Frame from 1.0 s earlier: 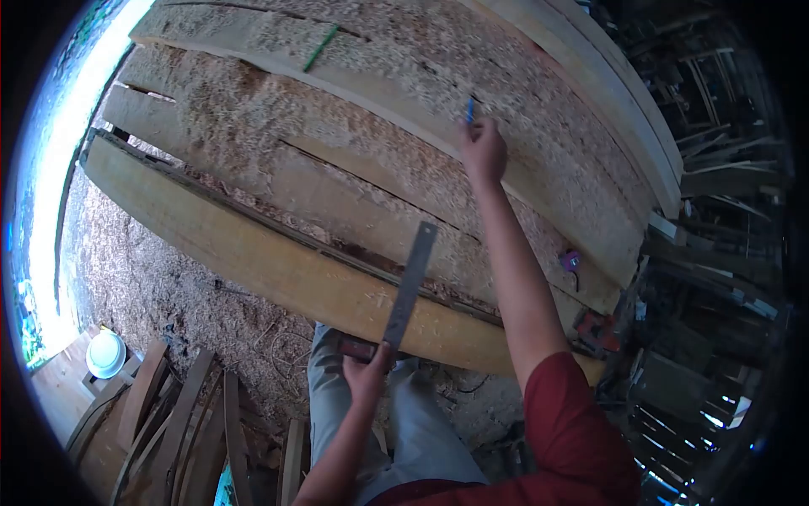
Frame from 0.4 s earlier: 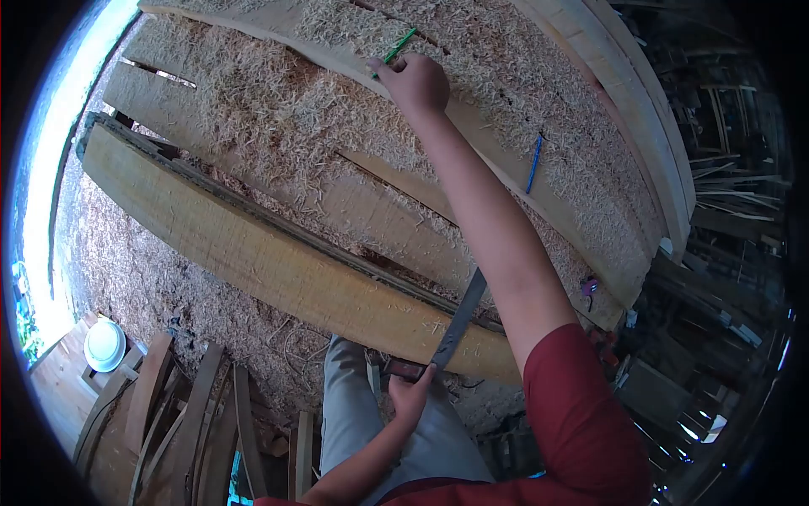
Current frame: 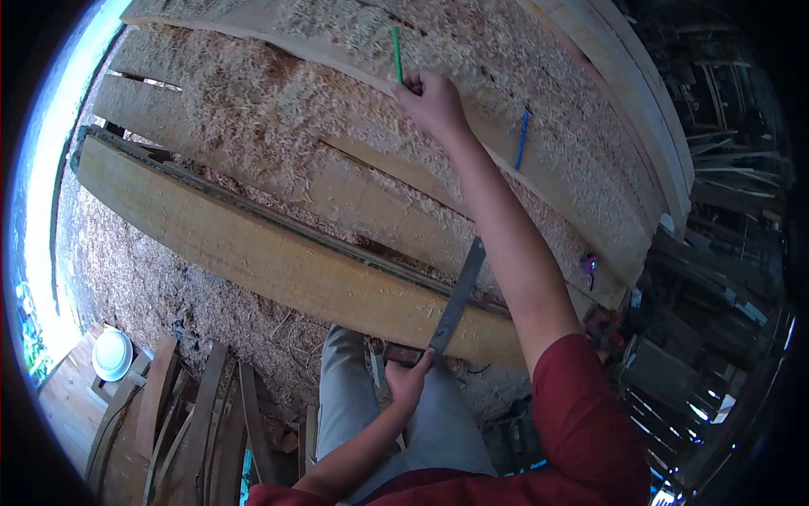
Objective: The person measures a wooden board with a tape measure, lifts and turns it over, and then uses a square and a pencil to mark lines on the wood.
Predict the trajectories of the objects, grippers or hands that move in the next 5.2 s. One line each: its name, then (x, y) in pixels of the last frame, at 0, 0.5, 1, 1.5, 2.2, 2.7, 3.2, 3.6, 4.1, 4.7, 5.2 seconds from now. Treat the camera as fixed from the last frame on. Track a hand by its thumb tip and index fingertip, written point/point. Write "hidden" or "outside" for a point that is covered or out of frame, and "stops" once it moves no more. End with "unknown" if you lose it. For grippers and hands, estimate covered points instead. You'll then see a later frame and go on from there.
metal try square with dark handle: (453, 312) (444, 313) (441, 315) (447, 315) (443, 312) (443, 312) (444, 314) (444, 314) (446, 312) (445, 321) (393, 459)
green pencil: (397, 57) (521, 334) (478, 372) (474, 366) (476, 365) (472, 368) (475, 364) (474, 363) (474, 365) (499, 358) (589, 399)
left hand: (432, 351)/(419, 348) (432, 350)/(421, 349) (430, 350)/(423, 349) (435, 352)/(428, 352) (429, 350)/(421, 348) (431, 351)/(422, 348) (433, 351)/(425, 347) (432, 350)/(426, 348) (432, 351)/(422, 350) (430, 359)/(421, 358) (367, 497)/(363, 481)
right hand: (392, 88)/(406, 91) (498, 327)/(499, 323) (459, 365)/(464, 362) (456, 359)/(463, 358) (455, 359)/(464, 358) (457, 359)/(465, 359) (457, 357)/(464, 358) (456, 357)/(463, 358) (458, 358)/(465, 358) (482, 352)/(485, 354) (575, 404)/(566, 405)

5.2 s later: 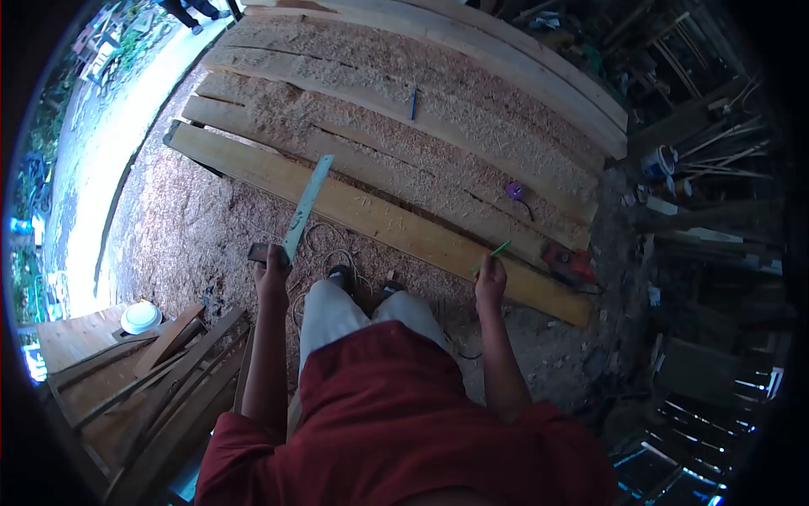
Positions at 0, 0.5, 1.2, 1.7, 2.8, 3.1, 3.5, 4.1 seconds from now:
metal try square with dark handle: (298, 223) (296, 186) (373, 95) (386, 79) stops
green pencil: (497, 252) (507, 220) (411, 130) (397, 77) (395, 88) (395, 88) (395, 88) hidden
left hand: (273, 249)/(279, 254) (260, 204)/(266, 207) (352, 102)/(352, 106) (356, 90)/(355, 103) (324, 169)/(316, 179) (371, 230)/(350, 220) (530, 277)/(519, 266) (418, 333)/(398, 332)
right hand: (484, 258)/(479, 266) (506, 231)/(495, 233) (407, 140)/(412, 140) (393, 88)/(395, 88) (465, 370)/(467, 374) (419, 467)/(409, 469) (516, 455)/(505, 455) (602, 318)/(612, 305)

